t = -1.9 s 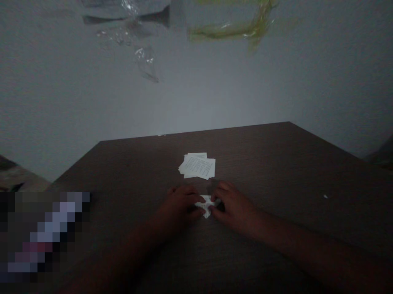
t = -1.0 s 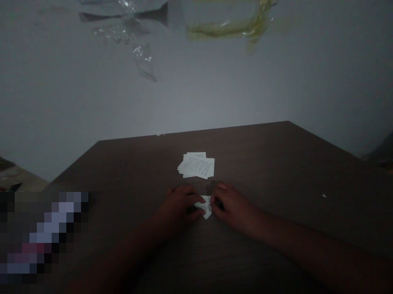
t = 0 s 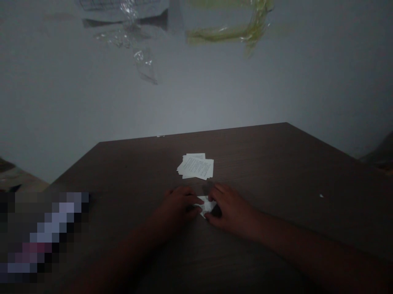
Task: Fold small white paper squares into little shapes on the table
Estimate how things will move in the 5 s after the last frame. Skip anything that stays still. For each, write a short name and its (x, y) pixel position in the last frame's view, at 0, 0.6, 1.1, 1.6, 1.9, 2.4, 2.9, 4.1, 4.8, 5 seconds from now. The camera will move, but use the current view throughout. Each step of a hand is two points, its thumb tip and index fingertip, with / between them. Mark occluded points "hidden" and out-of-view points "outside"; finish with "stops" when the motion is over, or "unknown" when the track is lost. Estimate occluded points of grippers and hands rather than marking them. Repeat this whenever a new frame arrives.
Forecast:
folded white printed paper: (205, 205) (204, 203) (204, 201) (204, 206) (203, 213) (204, 212) (205, 213) (207, 212) (208, 210) (207, 208)
left hand: (194, 210)/(202, 207) (193, 204)/(198, 201) (182, 197)/(186, 193) (196, 211)/(200, 207) (192, 211)/(203, 216) (191, 218)/(201, 215) (196, 223)/(203, 223) (200, 212)/(201, 214) (199, 210)/(204, 210) (197, 208)/(201, 208)
right hand: (204, 215)/(206, 207) (203, 212)/(203, 193) (202, 213)/(202, 195) (207, 209)/(212, 214) (212, 205)/(205, 207) (210, 224)/(206, 216) (209, 224)/(203, 217) (209, 214)/(210, 217) (211, 207)/(211, 213) (209, 209)/(210, 212)

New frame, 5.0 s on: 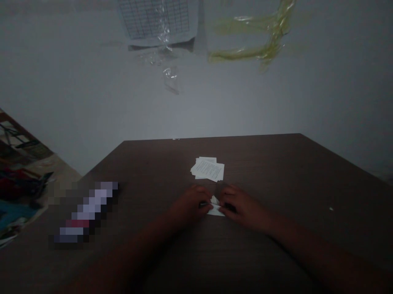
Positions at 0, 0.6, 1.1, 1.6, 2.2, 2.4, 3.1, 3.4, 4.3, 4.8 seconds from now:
folded white printed paper: (216, 207) (213, 204) (209, 196) (208, 197) (209, 197) (210, 197) (212, 197) (213, 197) (219, 209) (220, 210)
left hand: (206, 207)/(210, 208) (205, 202)/(205, 204) (203, 197)/(203, 197) (199, 200)/(203, 196) (203, 200)/(206, 198) (202, 201)/(206, 197) (201, 200)/(205, 197) (202, 203)/(207, 200) (212, 216)/(217, 212) (211, 218)/(216, 210)
right hand: (218, 209)/(218, 212) (217, 201)/(219, 202) (212, 215)/(205, 203) (213, 215)/(206, 203) (209, 221)/(201, 202) (208, 220)/(201, 200) (221, 203)/(218, 191) (223, 196)/(217, 189) (217, 210)/(212, 194) (220, 205)/(216, 190)

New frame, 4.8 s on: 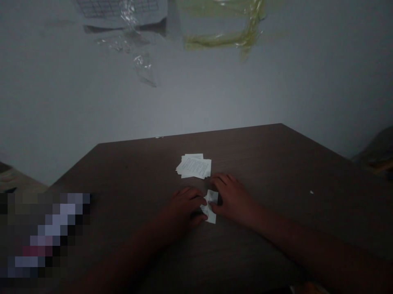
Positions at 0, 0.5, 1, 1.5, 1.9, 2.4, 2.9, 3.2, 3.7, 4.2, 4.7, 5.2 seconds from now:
right hand: (210, 203)/(205, 187) (213, 190)/(212, 181) (214, 188)/(214, 182) (206, 215)/(203, 200) (205, 218)/(205, 205) (210, 209)/(209, 199) (212, 193)/(215, 185) (209, 217)/(208, 204) (214, 191)/(217, 184) (213, 194)/(217, 186) (214, 195)/(216, 188) (212, 204)/(213, 194)

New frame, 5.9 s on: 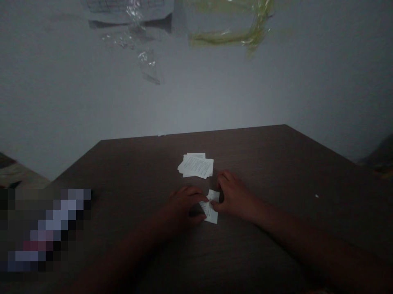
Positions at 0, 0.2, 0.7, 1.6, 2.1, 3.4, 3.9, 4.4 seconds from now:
folded white printed paper: (211, 207) (210, 206) (210, 207) (211, 208) (212, 209) (219, 186) (209, 198) (208, 200)
left hand: (199, 217)/(208, 204) (198, 217)/(207, 205) (198, 217)/(207, 205) (201, 219)/(208, 206) (200, 219)/(207, 208) (195, 210)/(208, 199) (198, 217)/(204, 209) (201, 215)/(205, 212)
right hand: (213, 202)/(215, 192) (213, 216)/(209, 200) (211, 214)/(211, 199) (214, 197)/(214, 194) (215, 200)/(215, 195) (220, 181)/(224, 180) (210, 209)/(209, 214) (208, 214)/(207, 216)

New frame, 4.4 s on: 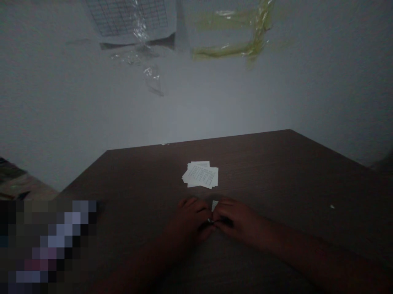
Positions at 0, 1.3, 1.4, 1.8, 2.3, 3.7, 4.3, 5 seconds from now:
left hand: (207, 227)/(212, 224) (203, 216)/(204, 221) (202, 217)/(203, 221) (201, 214)/(203, 216) (202, 214)/(202, 216) (196, 213)/(205, 216) (199, 221)/(205, 215) (201, 216)/(203, 216)
right hand: (215, 226)/(214, 229) (212, 211)/(214, 216) (212, 211)/(212, 215) (212, 209)/(212, 213) (213, 208)/(212, 211) (217, 228)/(207, 224) (217, 227)/(204, 221) (221, 220)/(217, 221)

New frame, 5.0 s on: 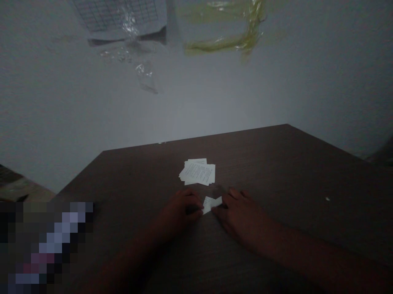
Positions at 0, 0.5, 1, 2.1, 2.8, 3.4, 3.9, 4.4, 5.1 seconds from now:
folded white printed paper: (210, 204) (210, 204) (210, 205) (214, 216) stops
left hand: (200, 213)/(201, 213) (200, 213)/(200, 213) (197, 214)/(201, 213) (211, 242)/(218, 233) (210, 241)/(219, 232) (209, 240)/(219, 228) (209, 241)/(219, 227) (209, 240)/(219, 229) (206, 229)/(213, 226)
right hand: (219, 216)/(215, 217) (239, 208)/(232, 215) (224, 212)/(219, 215) (220, 216)/(219, 214) (220, 214)/(217, 204) (223, 210)/(221, 203) (222, 208)/(221, 202) (223, 204)/(222, 198) (216, 221)/(214, 209)

